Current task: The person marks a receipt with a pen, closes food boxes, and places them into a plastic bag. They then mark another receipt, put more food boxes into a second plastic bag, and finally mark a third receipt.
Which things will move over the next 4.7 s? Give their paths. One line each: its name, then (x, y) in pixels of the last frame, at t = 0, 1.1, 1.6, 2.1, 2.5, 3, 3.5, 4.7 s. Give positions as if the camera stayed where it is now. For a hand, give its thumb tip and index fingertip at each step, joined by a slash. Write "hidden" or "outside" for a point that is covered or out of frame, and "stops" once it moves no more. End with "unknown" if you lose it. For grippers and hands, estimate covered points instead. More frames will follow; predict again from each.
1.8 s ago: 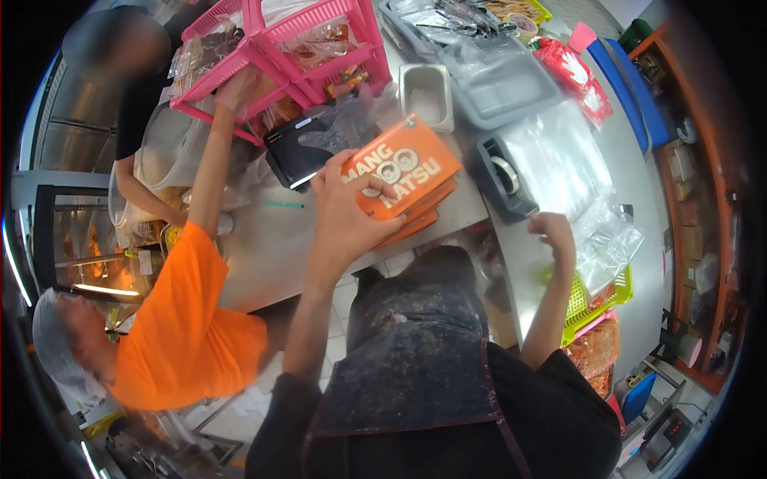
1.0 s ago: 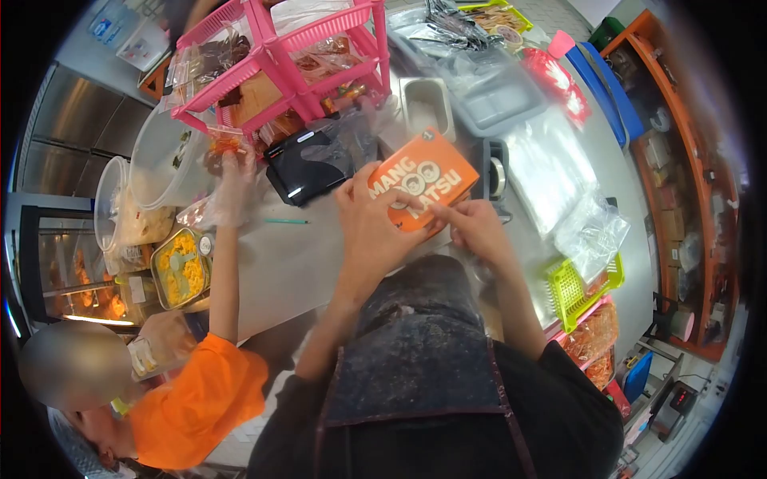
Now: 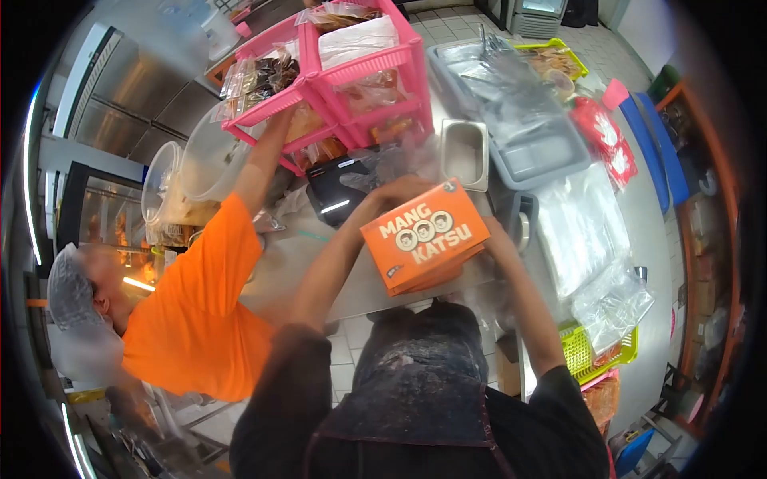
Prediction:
long white paper receipt: hidden (321, 271) (319, 227) stops
left hand: (438, 193)/(441, 194) (323, 297)/(305, 256) (326, 302)/(306, 257) (325, 304)/(306, 256) (325, 302)/(306, 255) (323, 291)/(296, 259) (256, 310)/(238, 305) (216, 290)/(214, 281)
right hand: (469, 230)/(473, 231) (316, 264)/(320, 261) (318, 265)/(320, 263) (322, 269)/(323, 267) (324, 273)/(325, 271) (324, 278)/(329, 249) (313, 281)/(306, 263) (224, 265)/(229, 251)

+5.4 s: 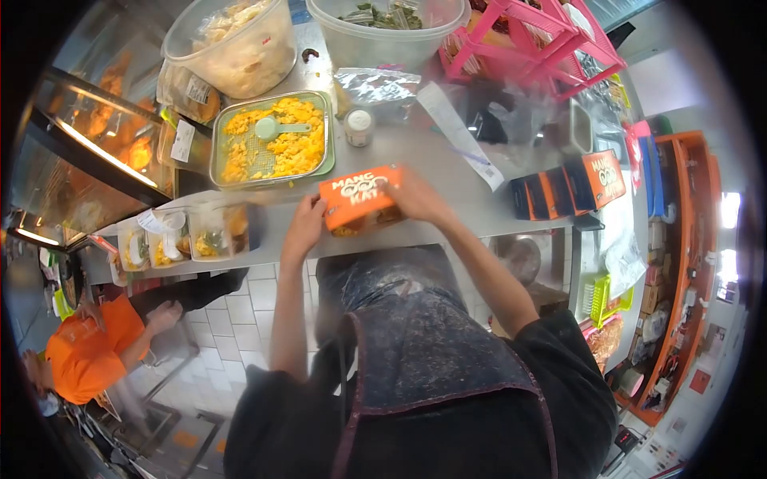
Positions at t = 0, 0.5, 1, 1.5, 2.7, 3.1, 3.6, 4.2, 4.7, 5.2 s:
orange and navy Mang Katsu food box: (361, 200) (363, 201) (353, 206) (370, 210) (516, 222) (531, 219) (521, 213) (538, 218) (535, 231) (577, 250)
left hand: (324, 199)/(323, 199) (325, 210)/(325, 200) (326, 210)/(322, 201) (351, 235)/(365, 187) (412, 250)/(438, 240) (424, 243)/(445, 233) (439, 232)/(444, 219) (448, 232)/(450, 219) (448, 230)/(458, 203) (463, 235)/(458, 210)
right hand: (381, 184)/(405, 169) (377, 200)/(403, 177) (376, 215)/(405, 183) (395, 234)/(365, 211) (470, 251)/(455, 227) (477, 241)/(468, 223) (515, 235)/(505, 223) (606, 223)/(597, 225) (595, 238)/(591, 240) (520, 223)/(506, 233)

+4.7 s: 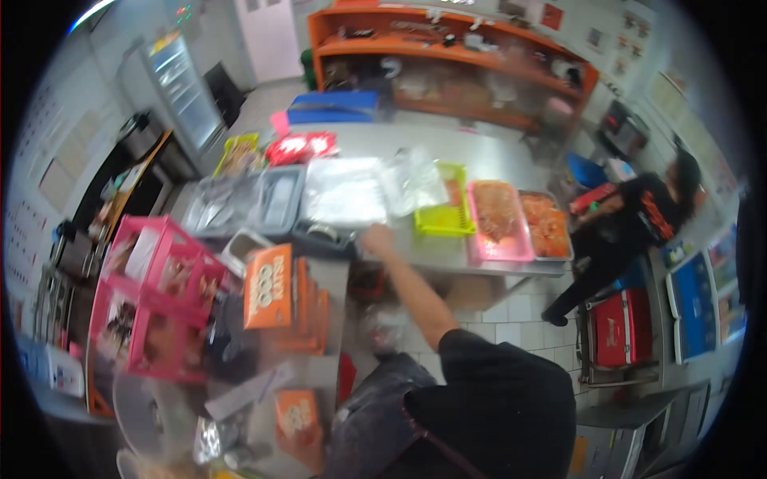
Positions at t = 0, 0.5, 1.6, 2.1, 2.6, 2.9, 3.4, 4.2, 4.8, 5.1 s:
orange and navy Mang Katsu food box: (297, 417) (301, 410) (306, 409) (274, 393) (271, 208) (254, 252) (249, 291) (301, 285) (301, 285) hidden
left hand: (320, 429)/(295, 423) (324, 423)/(306, 414) (311, 404)/(296, 397) (312, 436)/(288, 440) (278, 298)/(245, 293) (237, 335)/(235, 336) (260, 353)/(270, 337) (621, 286)/(621, 278) (678, 177)/(691, 189) (646, 119)/(661, 126)
right hand: (367, 239)/(370, 240) (309, 390)/(320, 397) (319, 394)/(317, 387) (345, 348)/(357, 341) (311, 245)/(308, 249) (283, 243)/(272, 257) (291, 259)/(278, 267) (540, 332)/(536, 324) (597, 249)/(595, 246) (583, 273)/(581, 275)

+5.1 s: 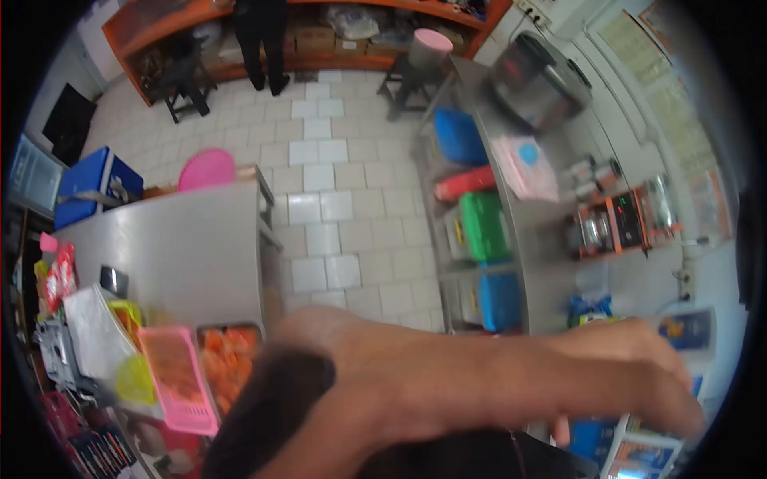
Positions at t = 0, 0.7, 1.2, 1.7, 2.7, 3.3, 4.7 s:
left hand: outside/(644, 397) (290, 201)/(290, 199) (320, 65)/(319, 67) (341, 30)/(340, 33) (355, 52)/(350, 58) (398, 130)/(395, 138) outside
right hand: (411, 336)/(412, 333) (407, 97)/(405, 94) (385, 41)/(383, 40) (413, 5)/(415, 3) (369, 33)/(369, 36) (361, 94)/(356, 98) outside

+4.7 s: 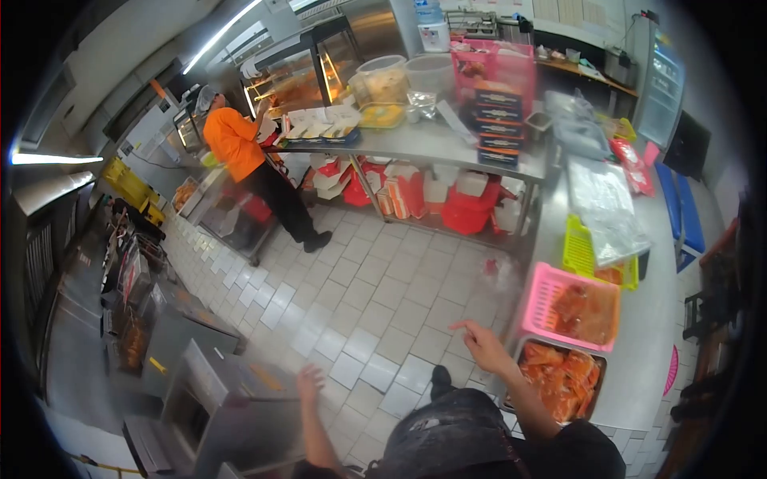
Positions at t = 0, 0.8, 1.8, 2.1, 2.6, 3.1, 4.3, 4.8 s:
left hand: (321, 375)/(320, 371) (356, 224)/(357, 224) (451, 153)/(450, 153) stops
right hand: (468, 339)/(455, 329) (495, 198)/(498, 181) (605, 210)/(605, 217) (612, 221)/(614, 228) (614, 212)/(615, 210) (607, 224)/(614, 236) unknown

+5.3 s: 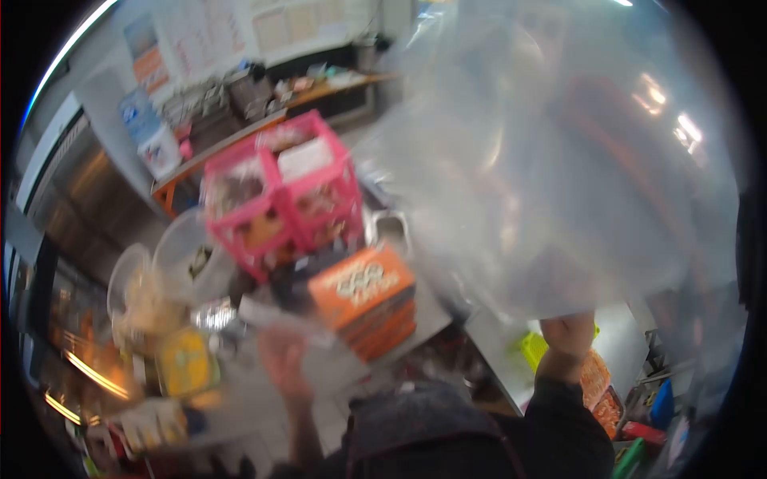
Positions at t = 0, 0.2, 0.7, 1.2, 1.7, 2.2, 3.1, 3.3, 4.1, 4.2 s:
clear plastic bag: (539, 168) (334, 351) (418, 336) (416, 343) (376, 363) (351, 375) (294, 452) (267, 460) outside outside
left hand: (295, 353)/(282, 329) (343, 359)/(330, 343) (410, 393)/(412, 359) (361, 375)/(379, 363) (392, 379)/(397, 365) (355, 396)/(350, 387) (296, 462)/(290, 466) (261, 472)/(259, 473) outside outside
right hand: (545, 287)/(545, 283) (499, 347)/(498, 345) (507, 337)/(513, 341) (560, 219)/(558, 209) (432, 395)/(431, 381) (374, 400)/(366, 378) (278, 417)/(291, 416) (253, 426)/(261, 424) (183, 448)/(179, 447) (174, 445)/(171, 445)

